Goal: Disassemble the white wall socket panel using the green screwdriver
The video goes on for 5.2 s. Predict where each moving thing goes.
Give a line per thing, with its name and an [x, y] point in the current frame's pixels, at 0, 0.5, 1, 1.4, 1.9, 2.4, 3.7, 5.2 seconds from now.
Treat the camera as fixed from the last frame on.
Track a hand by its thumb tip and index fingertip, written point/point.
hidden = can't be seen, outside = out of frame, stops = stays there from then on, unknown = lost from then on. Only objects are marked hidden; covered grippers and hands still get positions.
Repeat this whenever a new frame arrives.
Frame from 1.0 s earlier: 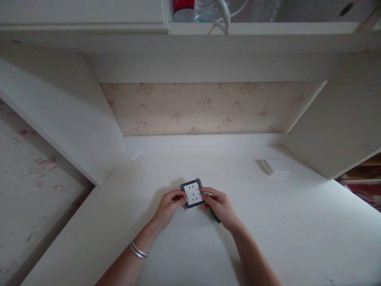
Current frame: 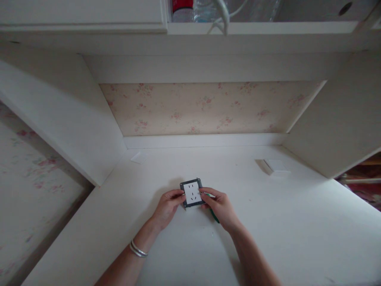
socket module with white face and dark frame: [192, 192] [193, 192] [192, 194] [188, 191] [186, 196] [183, 196] [195, 186] hidden
left hand: [186, 197]/[185, 192] [187, 197]/[187, 195] [188, 198]/[186, 197] [193, 199]/[195, 196] [192, 195]/[194, 193] [188, 195]/[191, 193] [150, 163]/[150, 162] unknown
right hand: [201, 194]/[198, 190] [201, 193]/[198, 191] [200, 195]/[197, 192] [198, 195]/[195, 192] [196, 198]/[191, 192] [195, 198]/[191, 194] [204, 190]/[201, 188] [212, 187]/[209, 187]

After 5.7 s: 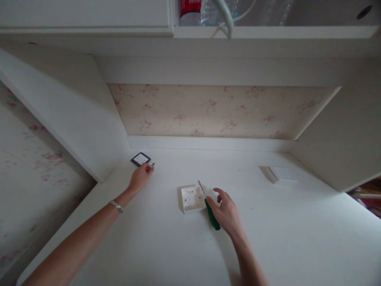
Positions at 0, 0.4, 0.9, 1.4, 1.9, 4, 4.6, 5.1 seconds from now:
white plastic mounting box: [193, 199] [193, 200] [140, 177] [135, 164] [131, 165] stops
green-handled screwdriver: [208, 204] [209, 211] [209, 219] [208, 210] [210, 200] hidden hidden [243, 178]
white wall switch with back box: [283, 175] [283, 175] [283, 175] [283, 175] [283, 175] hidden hidden [233, 181]
white square trim frame: [283, 173] [283, 173] [283, 173] [283, 173] [283, 173] hidden hidden [232, 179]
left hand: [153, 170]/[151, 171] [189, 213]/[189, 213] [137, 188]/[141, 187] [131, 171]/[132, 172] [139, 176]/[144, 172] [177, 200]/[180, 197] [177, 199]/[181, 196] [183, 203]/[184, 191]
right hand: [210, 197]/[212, 191] [208, 209]/[206, 203] [206, 217]/[206, 200] [210, 210]/[207, 197] [211, 200]/[211, 192] unknown

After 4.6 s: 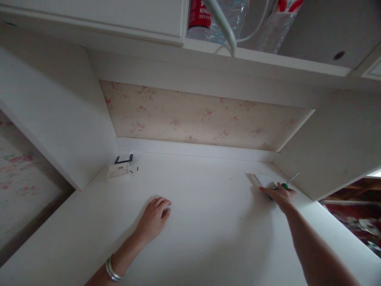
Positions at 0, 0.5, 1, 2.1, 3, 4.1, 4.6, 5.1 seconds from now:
green-handled screwdriver: hidden [240, 190] [197, 201] [197, 202] [207, 197] [201, 205] [214, 205] [214, 208]
white wall switch with back box: hidden [225, 191] [177, 207] [178, 207] [179, 206] [180, 213] stops
white square trim frame: hidden [225, 189] [176, 207] [163, 171] [150, 161] stops
left hand: [169, 210]/[172, 206] [175, 215]/[177, 202] [175, 224]/[169, 192] [163, 177]/[157, 167] [180, 211]/[177, 192] [184, 228]/[183, 202] stops

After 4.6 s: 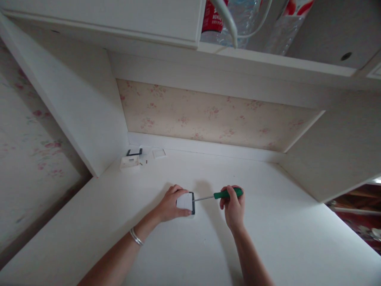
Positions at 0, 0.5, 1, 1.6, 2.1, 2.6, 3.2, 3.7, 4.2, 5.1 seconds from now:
green-handled screwdriver: [218, 195] [219, 198] [218, 198] [217, 196] [219, 199] [217, 200] [216, 208] [215, 212] [216, 211] [213, 206]
left hand: [191, 216]/[191, 193] [191, 216]/[191, 193] [191, 216]/[191, 193] [191, 216]/[191, 193] [192, 216]/[191, 193] [191, 216]/[190, 193] [187, 216]/[192, 194] [186, 216]/[190, 194] [185, 217]/[190, 196] [184, 220]/[190, 197]
right hand: [230, 187]/[231, 189] [231, 191]/[233, 193] [230, 190]/[230, 193] [226, 191]/[230, 190] [231, 194]/[232, 194] [229, 196]/[230, 196] [225, 215]/[217, 209] [218, 217]/[213, 212] [222, 215]/[214, 209] [214, 208]/[215, 212]

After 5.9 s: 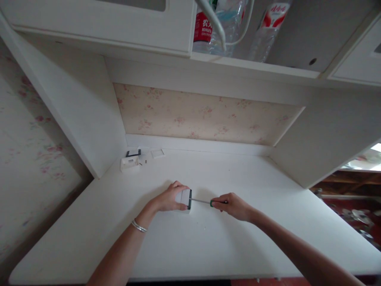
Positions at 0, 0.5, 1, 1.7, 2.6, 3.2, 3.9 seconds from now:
green-handled screwdriver: [212, 203] [214, 203] [203, 198] [200, 198] [199, 200] [201, 204] [200, 207]
white switch rocker cover: [186, 197] [170, 181] [165, 186] [159, 184] stops
left hand: [187, 211]/[190, 190] [175, 187]/[172, 173] [169, 190]/[173, 179] [177, 212]/[180, 189] [178, 209]/[181, 189] stops
right hand: [214, 203]/[212, 208] [217, 204]/[213, 205] [204, 199]/[205, 200] [201, 198]/[203, 201] [199, 203]/[201, 203] [202, 206]/[199, 207] [201, 209]/[199, 211]

